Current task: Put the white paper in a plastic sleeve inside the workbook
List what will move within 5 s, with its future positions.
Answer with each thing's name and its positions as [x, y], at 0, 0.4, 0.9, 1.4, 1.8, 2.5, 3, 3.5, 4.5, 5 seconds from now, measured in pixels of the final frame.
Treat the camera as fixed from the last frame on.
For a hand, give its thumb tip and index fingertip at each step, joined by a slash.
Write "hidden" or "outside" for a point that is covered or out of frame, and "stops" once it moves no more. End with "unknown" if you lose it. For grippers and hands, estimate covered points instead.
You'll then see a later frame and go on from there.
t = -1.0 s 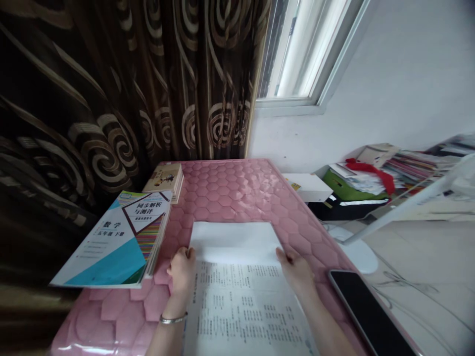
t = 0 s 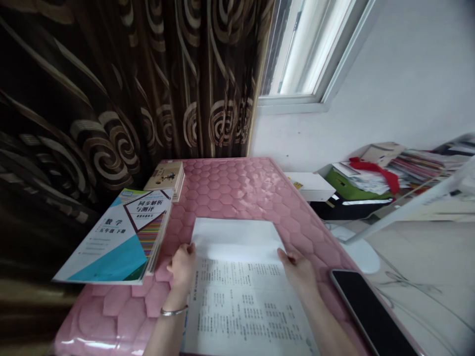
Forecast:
Chinese workbook with clear plastic cover: [243, 278] [240, 277] [240, 275] [239, 274] [238, 260] [235, 258] [232, 252] stops
left hand: [191, 245]/[193, 253] [189, 246]/[193, 255] [189, 244]/[192, 251] [189, 246]/[190, 253] [192, 226]/[192, 232] [193, 223]/[191, 222] [228, 235]/[226, 221] [206, 232]/[202, 219] [218, 209]/[215, 199] [218, 208]/[213, 198]
right hand: [279, 250]/[279, 258] [280, 250]/[278, 258] [280, 246]/[277, 252] [280, 248]/[278, 253] [274, 221]/[275, 231] [265, 219]/[268, 215] [230, 230]/[228, 218] [251, 229]/[258, 219] [223, 203]/[224, 197] [230, 206]/[235, 199]

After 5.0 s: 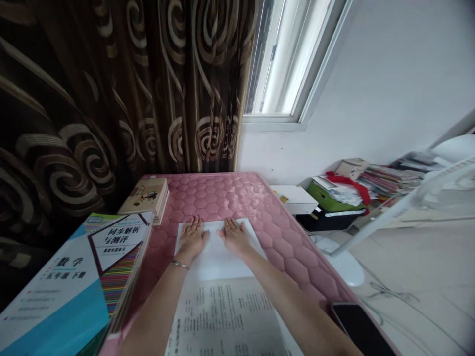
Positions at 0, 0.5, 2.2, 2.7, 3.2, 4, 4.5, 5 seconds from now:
Chinese workbook with clear plastic cover: [221, 286] [221, 286] [221, 286] [221, 286] [221, 286] [224, 296] [214, 298] [208, 292]
left hand: [205, 232]/[200, 220] [194, 232]/[184, 222] [192, 269]/[185, 253] [192, 269]/[186, 253] [190, 268]/[184, 253] [167, 300]/[156, 291] [162, 311]/[162, 288] [245, 276]/[238, 253]
right hand: [219, 229]/[225, 220] [236, 227]/[242, 219] [176, 239]/[187, 222] [176, 241]/[187, 230] unknown

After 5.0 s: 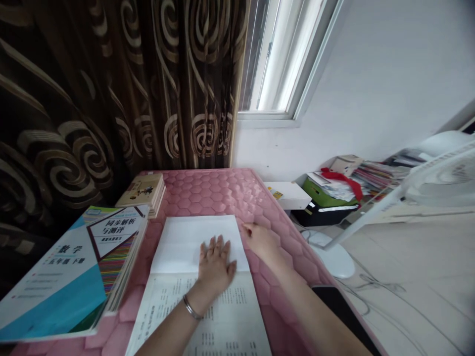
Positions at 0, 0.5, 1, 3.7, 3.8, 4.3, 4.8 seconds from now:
Chinese workbook with clear plastic cover: [199, 279] [199, 279] [199, 279] [218, 273] [222, 271] [225, 258] [195, 262]
left hand: [234, 263]/[229, 243] [227, 233]/[220, 219] [243, 253]/[240, 239] unknown
right hand: [243, 227]/[241, 231] [231, 214]/[241, 214] [237, 235]/[241, 227] [242, 220]/[248, 224] [253, 220]/[260, 225] [283, 249]/[280, 255] [219, 246]/[210, 240]

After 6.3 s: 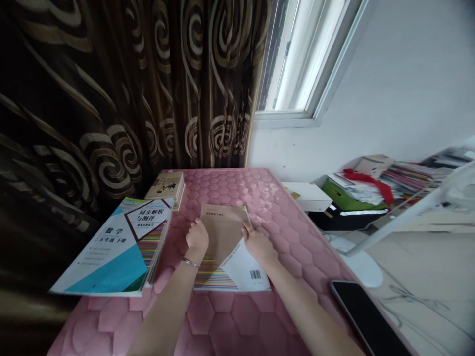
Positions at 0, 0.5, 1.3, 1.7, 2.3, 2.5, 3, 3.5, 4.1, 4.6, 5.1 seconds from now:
left hand: [198, 226]/[196, 223] [221, 224]/[215, 212] [213, 215]/[207, 206] [243, 260]/[234, 239] [215, 261]/[209, 245] [228, 256]/[222, 238] [218, 259]/[211, 239] [252, 290]/[247, 261] [246, 305]/[248, 270] [191, 241]/[190, 239] unknown
right hand: [245, 229]/[244, 223] [238, 257]/[240, 242] [233, 221]/[234, 213] [237, 239]/[233, 229] [239, 262]/[238, 246] [228, 240]/[226, 229] [200, 216]/[204, 207] [197, 216]/[197, 209] [238, 250]/[230, 237] [257, 251]/[255, 253] [251, 247]/[252, 242]

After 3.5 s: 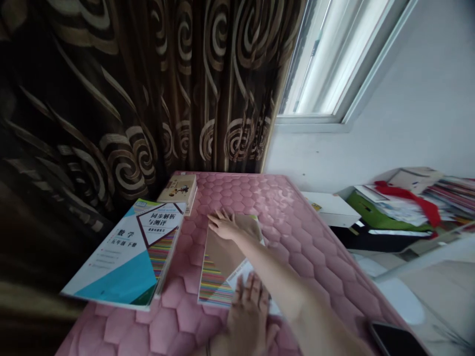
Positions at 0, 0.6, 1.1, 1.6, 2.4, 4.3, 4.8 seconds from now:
left hand: [270, 317]/[264, 281] [262, 335]/[265, 293] [202, 250]/[200, 248] unknown
right hand: [209, 224]/[208, 215] [253, 267]/[244, 251] [276, 271]/[273, 272] [269, 266]/[269, 258] [257, 265]/[254, 250] [260, 276]/[254, 262] [258, 247]/[248, 241]

